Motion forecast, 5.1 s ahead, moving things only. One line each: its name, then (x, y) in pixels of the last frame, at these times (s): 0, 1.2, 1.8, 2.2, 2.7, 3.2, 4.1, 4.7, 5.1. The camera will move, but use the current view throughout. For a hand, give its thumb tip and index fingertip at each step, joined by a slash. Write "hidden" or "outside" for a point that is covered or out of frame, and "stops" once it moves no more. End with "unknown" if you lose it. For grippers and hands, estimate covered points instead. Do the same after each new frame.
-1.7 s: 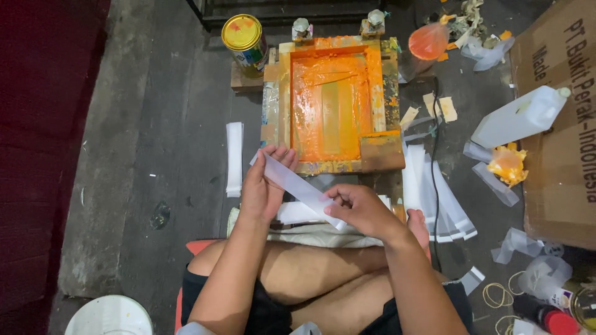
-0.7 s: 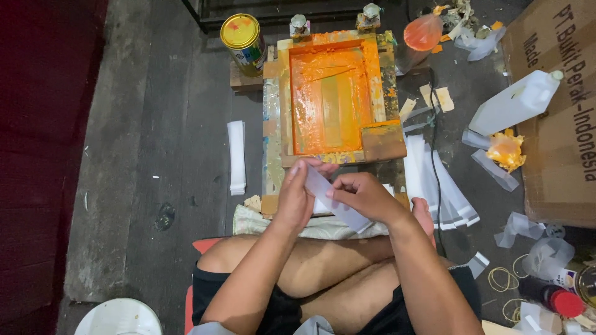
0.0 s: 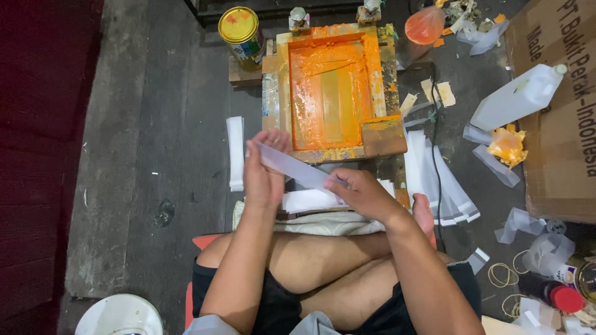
translucent white plastic strip: (300, 170) (303, 134) (296, 151) (295, 158) (307, 168) (292, 150) (326, 123) (311, 138) (328, 167)
wooden squeegee: (384, 137) (384, 137) (384, 137) (384, 137) (384, 137) (384, 137) (384, 137) (381, 139) (386, 121)
left hand: (246, 142)/(264, 133) (298, 154)/(301, 140) (264, 142)/(272, 121) (261, 143)/(274, 123) (278, 147)/(290, 128) (272, 147)/(282, 126) (307, 155)/(319, 151) (303, 171)/(306, 164) (306, 201)/(310, 186)
right hand: (329, 184)/(333, 196) (339, 165)/(335, 163) (335, 170)/(337, 169) (331, 178)/(331, 159) (332, 175)/(332, 168) (329, 178)/(329, 170) (330, 176)/(337, 159) (367, 164)/(370, 137) (364, 148)/(373, 124)

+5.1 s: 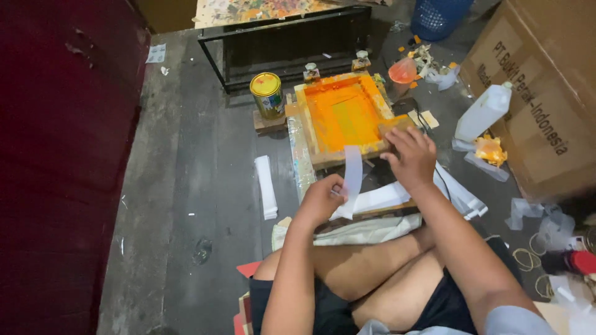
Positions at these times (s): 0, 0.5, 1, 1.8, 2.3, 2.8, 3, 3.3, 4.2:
translucent white plastic strip: (353, 179) (349, 183) (348, 158) stops
wooden printing screen with orange ink: (345, 114) (345, 96) (347, 95) (352, 92) (349, 99) (345, 119) stops
wooden squeegee: (397, 128) (400, 89) (403, 91) (410, 88) (403, 98) (396, 136) (391, 142) (387, 129) (358, 150)
left hand: (344, 202)/(345, 190) (342, 206)/(343, 191) (353, 177)/(339, 161) (374, 183)/(361, 167) (373, 187)/(363, 170) (335, 157)/(322, 145) (322, 155)/(310, 145) (307, 150)/(294, 143) (302, 148)/(294, 143)
right hand: (382, 156)/(386, 135) (388, 114)/(392, 86) (386, 118)/(391, 94) (389, 117)/(394, 95) (384, 129)/(389, 106) (380, 171)/(369, 128) (378, 173)/(369, 137) (387, 136)/(381, 134) (361, 150)/(362, 151)

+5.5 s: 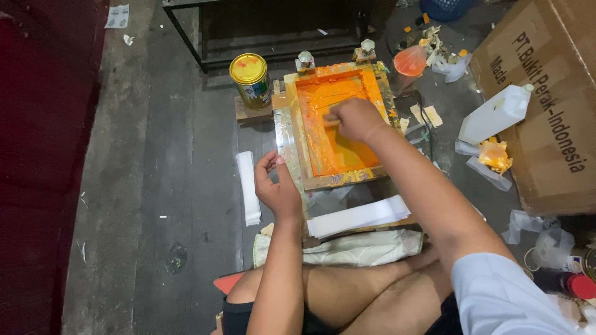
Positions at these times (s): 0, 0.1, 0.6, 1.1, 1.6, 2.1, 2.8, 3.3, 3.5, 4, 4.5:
translucent white plastic strip: (335, 162) (335, 162) (335, 162) (335, 162) (335, 162) (335, 162) (331, 172) (339, 182) (332, 175) stops
wooden printing screen with orange ink: (339, 125) (339, 125) (339, 125) (339, 125) (340, 128) (341, 115) (344, 108) (339, 122) (338, 123) (330, 122) (330, 122)
wooden squeegee: (335, 118) (333, 108) (352, 169) (392, 157) (392, 162) (407, 131) (414, 127) (400, 156) (398, 160) (393, 163) (393, 163)
left hand: (281, 159)/(276, 152) (282, 160)/(278, 152) (283, 159)/(279, 153) (321, 178)/(311, 206) (339, 208)/(324, 225) (355, 199)/(346, 177) (339, 203)/(346, 191) (315, 214)/(326, 208) (308, 216)/(317, 210) (303, 215)/(308, 205) (308, 210)/(302, 198)
right hand: (345, 124)/(337, 121) (344, 116)/(334, 110) (360, 177)/(353, 175) (390, 168)/(381, 148) (381, 184)/(377, 155) (385, 159)/(395, 138) (391, 154)/(402, 127) (386, 175)/(388, 152) (384, 180)/(383, 156) (414, 162)/(380, 157) (399, 183)/(395, 175)

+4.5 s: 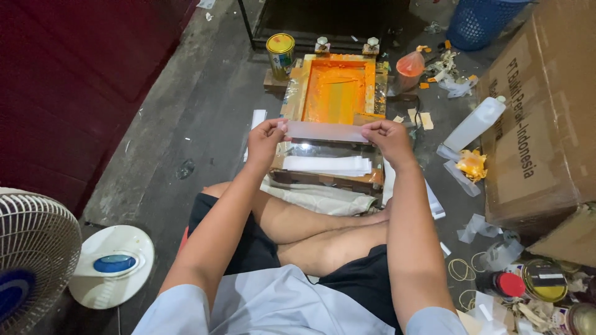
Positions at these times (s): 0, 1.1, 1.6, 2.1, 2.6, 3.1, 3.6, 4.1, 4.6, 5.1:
translucent white plastic strip: (325, 131) (326, 128) (320, 129) (341, 128) (330, 125) (321, 111) (327, 108) (327, 115) (314, 113) (309, 118)
left hand: (285, 127)/(285, 119) (284, 116)/(287, 111) (340, 120)/(342, 107) (347, 120)/(348, 110) (290, 114)/(297, 109) (278, 113)/(288, 105) (281, 104)/(296, 101) (290, 109)/(298, 105) (271, 98)/(286, 98) (270, 105)/(282, 104)
right hand: (364, 133)/(364, 127) (369, 128)/(367, 123) (366, 131)/(365, 126) (370, 130)/(367, 125) (372, 130)/(372, 125) (373, 113)/(360, 108) (338, 111)/(329, 96) (320, 115)/(316, 104) (350, 110)/(342, 102) (357, 107)/(348, 98)

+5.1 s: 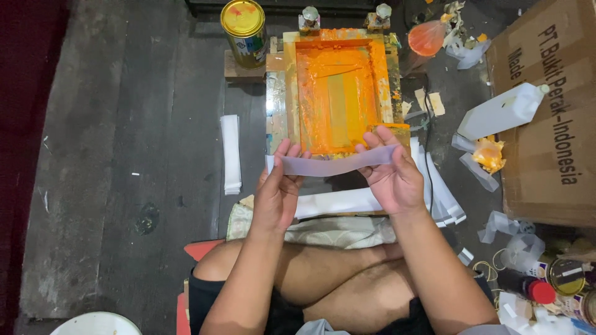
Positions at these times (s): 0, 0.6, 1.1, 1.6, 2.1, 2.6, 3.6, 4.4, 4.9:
translucent white plastic strip: (333, 167) (342, 154) (339, 152) (338, 150) (338, 148) (333, 151) (315, 178) (322, 154) (333, 151)
left hand: (275, 160)/(285, 141) (286, 160)/(284, 158) (284, 156)/(281, 151) (282, 158)/(280, 152) (287, 158)/(276, 160) (286, 158)/(264, 136) (332, 179)/(335, 154) (271, 153)/(274, 133) (279, 158)/(293, 137)
right hand: (402, 148)/(383, 127) (409, 141)/(396, 120) (399, 142)/(399, 133) (396, 143)/(398, 136) (391, 145)/(408, 131) (392, 147)/(399, 140) (336, 180)/(344, 175) (376, 154)/(384, 149) (390, 146)/(384, 143)

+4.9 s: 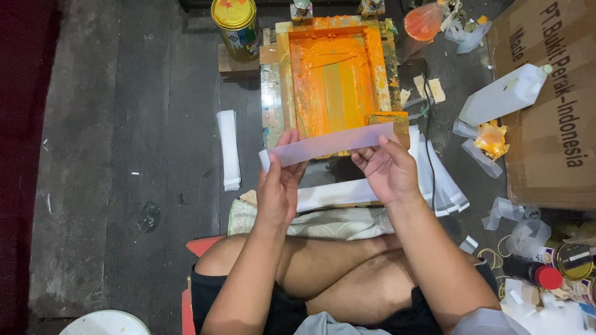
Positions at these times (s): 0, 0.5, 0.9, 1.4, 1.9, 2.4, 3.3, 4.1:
translucent white plastic strip: (327, 144) (356, 158) (363, 165) (358, 162) (325, 156) (324, 143) (283, 158) (216, 135)
left hand: (271, 154)/(285, 131) (293, 161)/(307, 139) (315, 171)/(316, 146) (306, 167)/(307, 143) (271, 155)/(274, 136) (268, 153)/(267, 144) (232, 187)/(227, 182) (215, 175)/(217, 178)
right hand: (384, 137)/(378, 134) (353, 158)/(345, 144) (324, 171)/(323, 161) (330, 163)/(331, 158) (342, 155)/(343, 154) (379, 135)/(381, 133) (339, 136)/(341, 127) (227, 113)/(217, 95)

